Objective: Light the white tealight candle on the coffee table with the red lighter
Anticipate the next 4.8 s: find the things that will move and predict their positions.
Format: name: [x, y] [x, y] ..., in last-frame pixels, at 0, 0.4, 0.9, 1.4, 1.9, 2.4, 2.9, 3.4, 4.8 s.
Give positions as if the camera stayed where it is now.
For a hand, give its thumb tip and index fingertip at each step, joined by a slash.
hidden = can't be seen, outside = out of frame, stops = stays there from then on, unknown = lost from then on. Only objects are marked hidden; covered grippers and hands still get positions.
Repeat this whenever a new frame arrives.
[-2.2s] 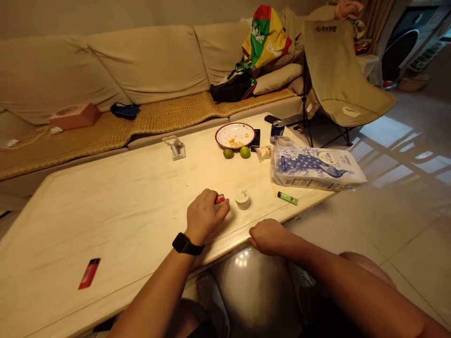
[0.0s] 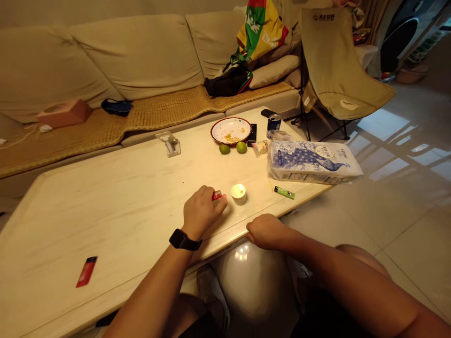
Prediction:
red lighter: [216, 196] [211, 197] [212, 196] [213, 196] [218, 195] [231, 193] [235, 193] [234, 193] [210, 195]
left hand: [223, 196]/[215, 200] [217, 197]/[210, 202] [219, 196]/[211, 201] [220, 197]/[212, 201] [225, 196]/[217, 199] [236, 194]/[229, 196] [236, 194]/[231, 196] [237, 195]/[232, 195] [217, 195]/[210, 200]

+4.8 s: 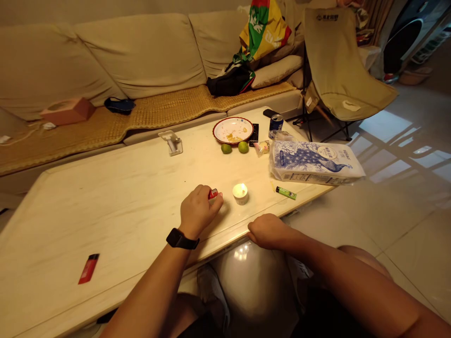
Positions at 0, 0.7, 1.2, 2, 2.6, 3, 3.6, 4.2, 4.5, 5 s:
red lighter: [212, 194] [216, 195] [235, 191] [232, 192] [213, 195] [214, 195] [215, 195] [218, 195] [220, 194] [228, 193]
left hand: [219, 194]/[212, 200] [222, 195]/[215, 198] [238, 192]/[232, 195] [237, 194]/[230, 195] [220, 195]/[212, 199] [220, 195]/[213, 199] [221, 195]/[214, 199] [224, 195]/[217, 199] [227, 195]/[219, 199] [233, 194]/[226, 197]

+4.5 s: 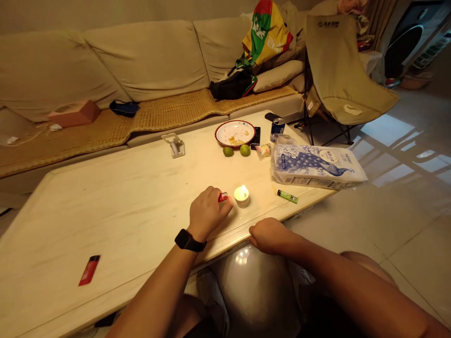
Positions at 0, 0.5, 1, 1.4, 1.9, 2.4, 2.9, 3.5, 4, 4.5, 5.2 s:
red lighter: [222, 197] [229, 196] [238, 194] [235, 194] [218, 197] [216, 197] [218, 197] [234, 196] [237, 193] [237, 194] [216, 198]
left hand: [229, 198]/[221, 201] [235, 197]/[228, 200] [240, 196]/[235, 198] [240, 196]/[233, 198] [225, 197]/[218, 201] [222, 198]/[215, 202] [223, 198]/[217, 201] [238, 197]/[232, 199] [240, 195]/[234, 197] [241, 196]/[235, 197] [223, 198]/[215, 201]

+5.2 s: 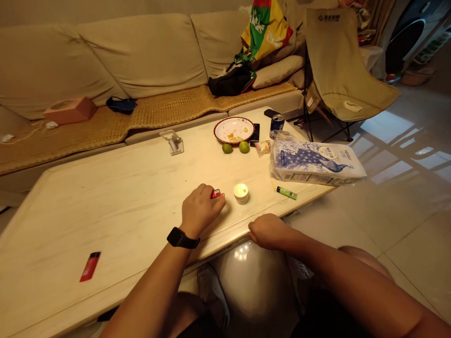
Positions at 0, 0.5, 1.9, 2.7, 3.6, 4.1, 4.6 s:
red lighter: [215, 194] [214, 194] [237, 191] [226, 192] [221, 193] [224, 194] [228, 193]
left hand: [222, 195]/[214, 198] [220, 196]/[213, 198] [239, 193]/[234, 195] [233, 193]/[225, 195] [228, 195]/[220, 198] [231, 194]/[224, 197] [234, 193]/[227, 196]

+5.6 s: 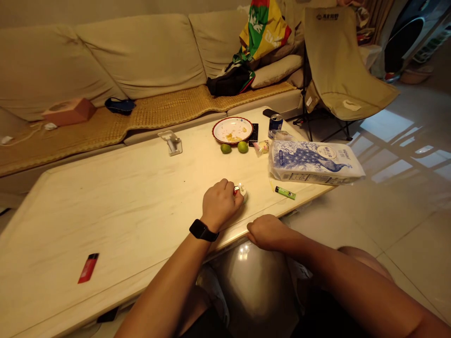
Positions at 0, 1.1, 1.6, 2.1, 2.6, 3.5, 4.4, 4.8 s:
red lighter: [236, 190] [224, 193] [219, 195] [219, 195] [229, 193] [237, 190] [221, 194] [215, 195]
left hand: [238, 191]/[233, 194] [231, 194]/[223, 196] [225, 196]/[218, 198] [225, 196]/[218, 198] [232, 194]/[227, 196] [237, 193]/[233, 194] [228, 195]/[220, 197] [222, 196]/[214, 199]

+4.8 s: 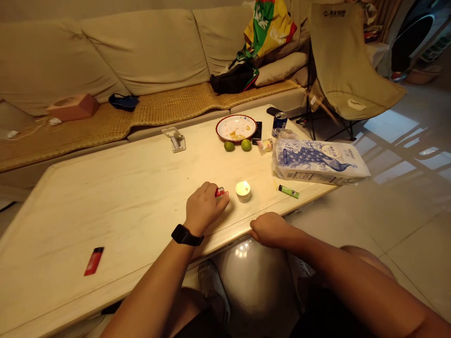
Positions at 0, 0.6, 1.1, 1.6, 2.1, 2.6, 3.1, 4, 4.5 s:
red lighter: [219, 192] [221, 192] [227, 191] [238, 189] [240, 188] [237, 189] [226, 192] stops
left hand: [225, 193]/[218, 196] [227, 193]/[219, 196] [233, 192]/[225, 194] [241, 190]/[235, 192] [242, 190]/[236, 192] [241, 190]/[234, 192] [233, 193]/[225, 195] stops

